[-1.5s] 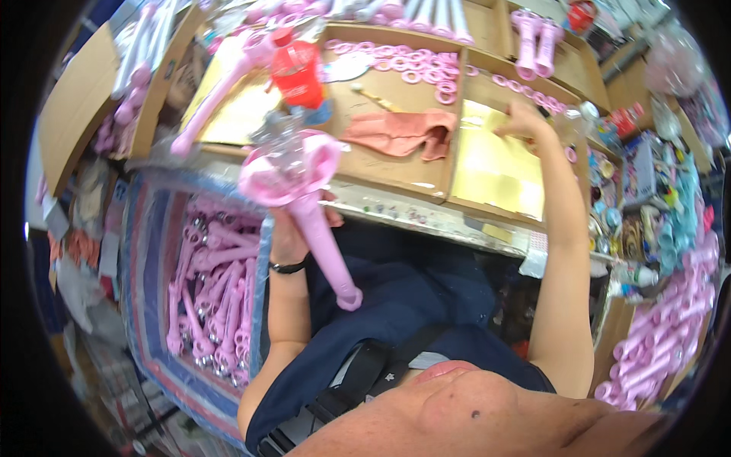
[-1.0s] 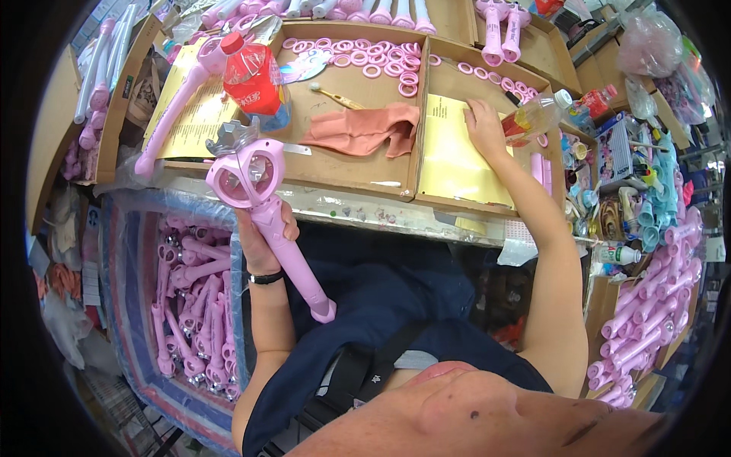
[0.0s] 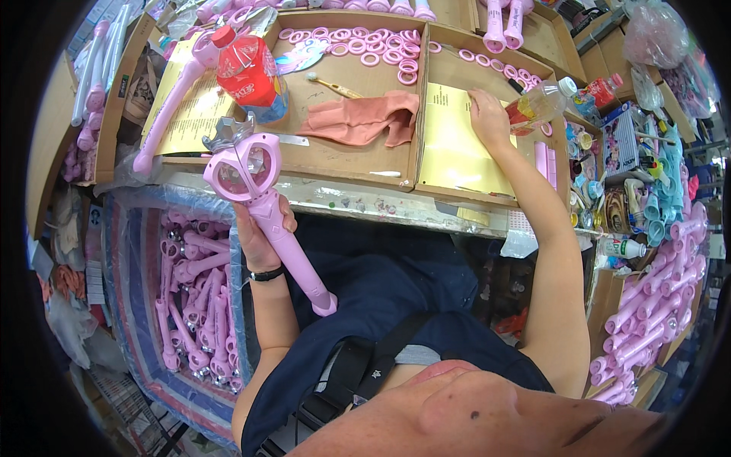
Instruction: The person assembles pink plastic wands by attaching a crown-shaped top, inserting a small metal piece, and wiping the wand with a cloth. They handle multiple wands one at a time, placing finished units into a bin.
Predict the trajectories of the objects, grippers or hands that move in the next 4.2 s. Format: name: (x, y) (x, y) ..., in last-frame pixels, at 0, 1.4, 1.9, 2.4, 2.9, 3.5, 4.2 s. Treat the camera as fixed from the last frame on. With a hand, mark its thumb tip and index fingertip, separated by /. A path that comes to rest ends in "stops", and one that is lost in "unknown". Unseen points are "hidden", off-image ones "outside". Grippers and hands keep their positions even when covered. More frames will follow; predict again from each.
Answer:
pink toy wand with crown top: (270, 219) (228, 245) (284, 231) (286, 230) (286, 233) (273, 116) (322, 146)
small clear printed label: hidden hidden (387, 213) (360, 202) (356, 204) (357, 208) (358, 211)
left hand: (228, 204)/(271, 188) (183, 270)/(195, 204) (250, 276)/(240, 208) (241, 272)/(241, 206) (245, 283)/(240, 208) (294, 175)/(265, 125) (310, 167)/(337, 156)
right hand: (476, 102)/(472, 94) (506, 144)/(503, 126) (409, 197)/(407, 190) (381, 195)/(383, 192) (380, 197)/(414, 159) (344, 221)/(352, 188) (360, 254)/(364, 227)

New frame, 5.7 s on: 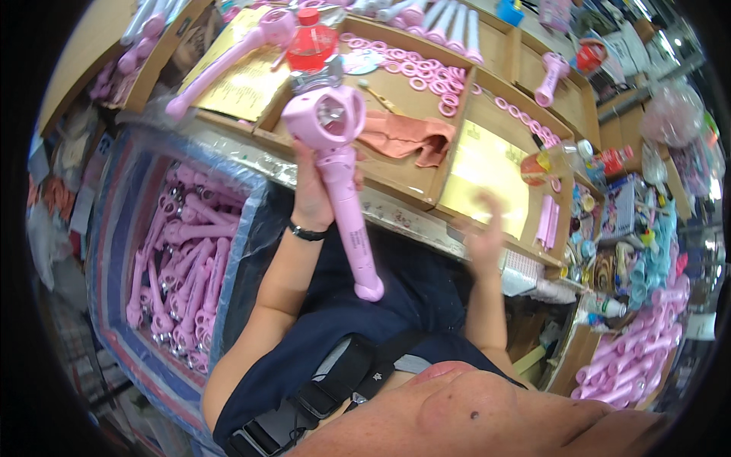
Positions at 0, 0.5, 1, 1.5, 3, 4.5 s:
pink toy wand with crown top: (340, 189) (322, 190) (357, 120) (596, 130) (209, 174) (230, 154)
salmon-colored cloth: (405, 137) (405, 137) (405, 137) (405, 137) (391, 132) (349, 266)
clear bottle of amber liquid with white cap: (553, 161) (513, 122) (492, 115) stops
left hand: (286, 143)/(349, 141) (263, 151)/(317, 138) (314, 103)/(337, 82) (415, 230)/(425, 219) (232, 183)/(237, 175) (302, 181)/(240, 166)
right hand: (460, 222)/(484, 198) (508, 118)/(533, 106) (420, 242)/(431, 198) (571, 198)/(546, 165) (420, 122)/(424, 121) (353, 220)/(345, 219)

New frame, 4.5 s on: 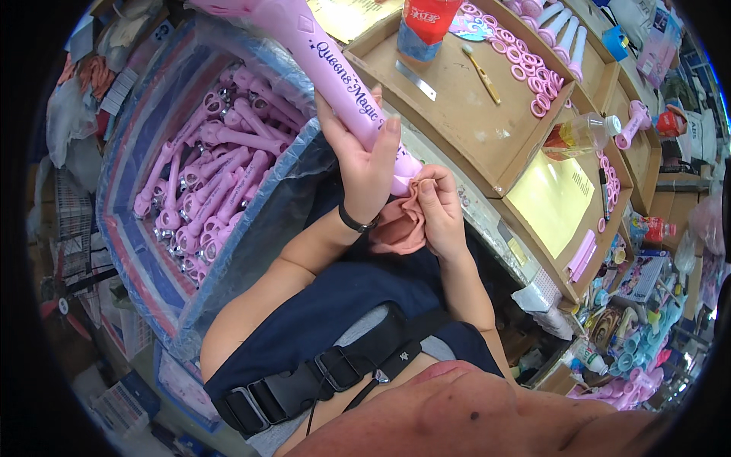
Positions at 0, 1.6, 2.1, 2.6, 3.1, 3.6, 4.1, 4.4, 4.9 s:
pink toy wand with crown top: (326, 63) (669, 180) (642, 153) stops
pink toy wand with crown top: hidden hidden hidden hidden (174, 121) (493, 138) (485, 134) (502, 138) (506, 158)
salmon-colored cloth: (400, 224) (489, 128) (489, 128) (489, 128) (501, 123) (578, 147) (511, 110) (478, 129) (494, 140)
left hand: (394, 120)/(326, 81) (447, 248)/(468, 231) (236, 173)/(248, 165) (277, 136)/(278, 143) (225, 200)/(212, 180) (448, 214)/(457, 165) (442, 219)/(445, 166) (441, 219)/(448, 177) (434, 244)/(456, 218)
right hand: (425, 180)/(416, 176) (630, 187)/(624, 188) (637, 158)/(636, 171) (582, 185)/(585, 171) (531, 126)/(526, 124) (640, 114)/(627, 103) (537, 119)/(551, 108) (497, 120)/(494, 95) (536, 140)/(510, 99)

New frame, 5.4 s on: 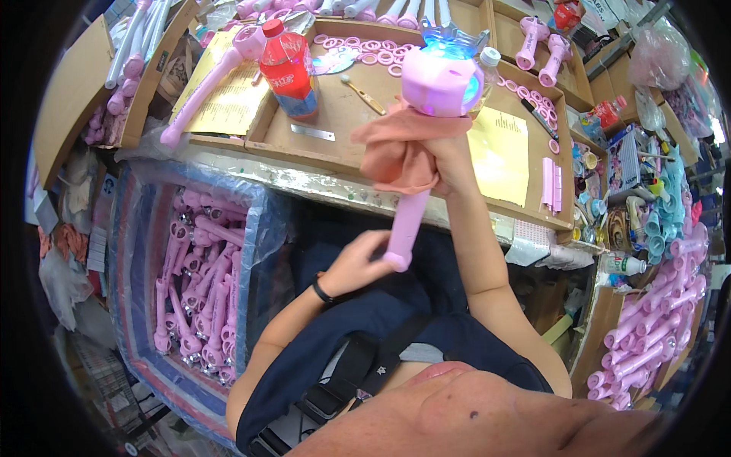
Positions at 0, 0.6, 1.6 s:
pink toy wand with crown top: (423, 154) (364, 209) (264, 200)
salmon-colored cloth: (404, 149) (372, 230) (394, 248)
left hand: (394, 252)/(383, 217) (334, 227)/(329, 158) (192, 247)/(240, 156)
right hand: (408, 133)/(404, 123) (349, 234)/(355, 182) (368, 271)/(368, 249)

